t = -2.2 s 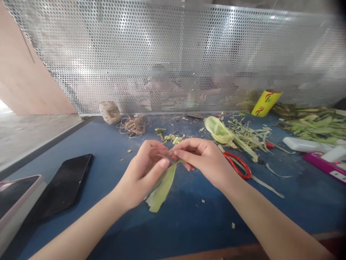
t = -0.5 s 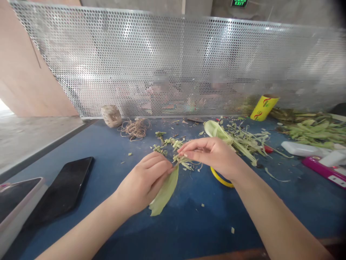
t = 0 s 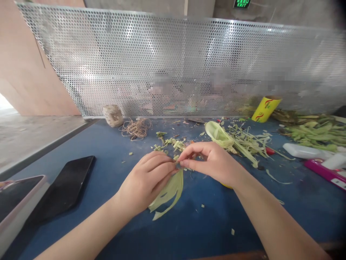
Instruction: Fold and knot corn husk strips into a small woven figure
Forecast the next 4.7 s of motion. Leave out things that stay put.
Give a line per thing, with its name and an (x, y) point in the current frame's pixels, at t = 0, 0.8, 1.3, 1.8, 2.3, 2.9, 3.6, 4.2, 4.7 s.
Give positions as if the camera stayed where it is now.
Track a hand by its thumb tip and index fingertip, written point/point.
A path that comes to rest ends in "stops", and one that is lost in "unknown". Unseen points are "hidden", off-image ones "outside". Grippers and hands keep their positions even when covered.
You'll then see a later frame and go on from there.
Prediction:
pale green corn husk figure: (172, 188) (175, 197) (169, 195) (177, 195) (180, 190) (162, 196) (176, 176) (182, 171) (171, 172)
left hand: (173, 173)/(179, 171) (179, 180)/(183, 173) (175, 174)/(172, 180) (176, 181)/(177, 185) (184, 183)/(173, 167) (182, 167)/(176, 153) (178, 170)/(173, 153) (172, 178)/(182, 161) (172, 168)/(165, 149)
right hand: (181, 164)/(179, 164) (180, 173)/(179, 174) (177, 174)/(179, 176) (177, 168)/(175, 168) (176, 168)/(175, 171) (179, 163)/(180, 165) (182, 169)/(181, 172) (185, 162)/(188, 173) (179, 165)/(178, 167)

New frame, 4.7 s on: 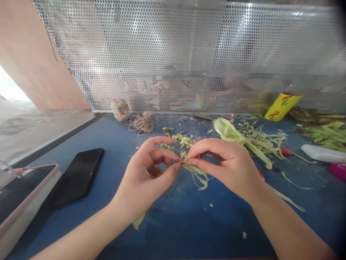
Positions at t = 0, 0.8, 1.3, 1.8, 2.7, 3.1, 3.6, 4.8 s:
pale green corn husk figure: (181, 168) (170, 174) (164, 174) (169, 192) (158, 176) (160, 177) (183, 191) (187, 200)
left hand: (182, 164)/(174, 144) (177, 168)/(180, 149) (181, 161)/(178, 144) (180, 156)/(172, 134) (172, 151)/(156, 146) (171, 150)/(157, 147) (177, 153)/(168, 151) (183, 166)/(169, 124)
right hand: (190, 161)/(189, 163) (193, 167)/(187, 173) (193, 158)/(188, 161) (191, 165)/(186, 166) (187, 171)/(189, 185) (189, 167)/(192, 175) (185, 156)/(186, 157) (186, 162)/(181, 151)

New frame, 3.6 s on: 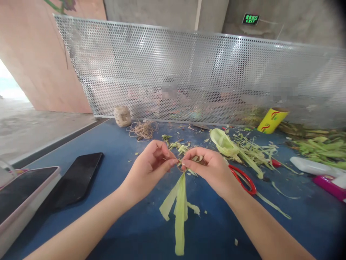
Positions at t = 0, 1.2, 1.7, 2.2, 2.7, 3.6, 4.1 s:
pale green corn husk figure: (180, 194) (183, 201) (177, 199) (178, 207) (185, 192) (164, 186) (160, 194)
left hand: (175, 159)/(168, 157) (181, 170)/(170, 132) (177, 167)/(159, 125) unknown
right hand: (183, 161)/(183, 163) (183, 167)/(179, 157) (180, 170)/(184, 170) (180, 173)/(185, 171) (189, 160)/(195, 162) (186, 161)/(187, 150) (189, 160)/(182, 162)

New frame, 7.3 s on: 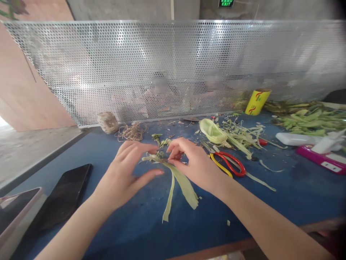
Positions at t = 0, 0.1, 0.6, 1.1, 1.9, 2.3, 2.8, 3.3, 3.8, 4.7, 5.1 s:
pale green corn husk figure: (176, 176) (176, 176) (174, 184) (172, 183) (191, 179) (181, 166) (177, 170) (168, 179) (177, 169) (174, 169) (174, 171)
red and yellow scissors: (223, 162) (223, 162) (223, 162) (223, 162) (223, 162) (223, 162) (223, 162) (223, 162) (223, 162) (217, 168) (215, 165)
left hand: (159, 168)/(157, 154) (162, 174)/(158, 162) (160, 174)/(159, 181) (162, 179)/(162, 191) (160, 172)/(164, 161) (156, 178)/(174, 170) (159, 172)/(168, 167) (159, 179)/(172, 173) (161, 174)/(164, 178) (158, 163)/(156, 172) (157, 163)/(159, 167)
right hand: (172, 161)/(168, 154) (171, 162)/(167, 154) (175, 162)/(167, 160) (180, 167)/(175, 172) (171, 166)/(165, 164) (172, 170)/(165, 170) (167, 178)/(163, 176) (169, 180)/(163, 178) (170, 177)/(167, 178) (202, 157)/(207, 156) (218, 163)/(217, 153)

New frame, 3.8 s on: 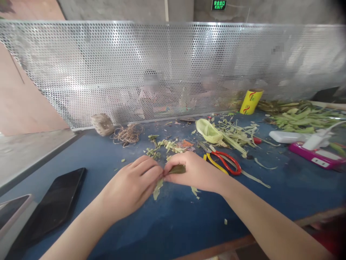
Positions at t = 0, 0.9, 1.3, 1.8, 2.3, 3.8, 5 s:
pale green corn husk figure: (174, 170) (171, 171) (171, 173) (167, 170) (163, 175) (162, 181) (160, 187)
red and yellow scissors: (219, 160) (213, 168) (212, 165) (197, 143) (179, 164) (176, 174) (176, 176)
left hand: (157, 176)/(160, 180) (154, 165)/(153, 174) (153, 165)/(156, 169) (139, 164)/(149, 164) (128, 161)/(139, 164) (139, 159)/(142, 169) (135, 158)/(145, 163)
right hand: (166, 179)/(163, 180) (198, 157)/(203, 156) (215, 163)/(214, 153) (194, 147)/(205, 137) (183, 168)/(184, 153) (178, 177)/(181, 167) (177, 179)/(182, 169)

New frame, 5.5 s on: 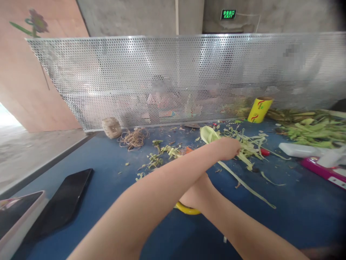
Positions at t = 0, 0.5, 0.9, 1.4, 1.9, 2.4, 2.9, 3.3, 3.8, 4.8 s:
pale green corn husk figure: (160, 194) (160, 194) (172, 189) (171, 169) (168, 164) (167, 168) (165, 180) (160, 181) (163, 173) (163, 176)
red and yellow scissors: (183, 193) (190, 202) (207, 163) (226, 173) (229, 172) stops
left hand: (239, 160)/(240, 155) (248, 141)/(255, 128) (165, 194)/(174, 168) (160, 178)/(163, 168) (162, 162)/(164, 163) (164, 170)/(165, 169) (165, 172)/(166, 170) (163, 173)/(162, 177) (165, 175)/(163, 180) (163, 171)/(160, 183)

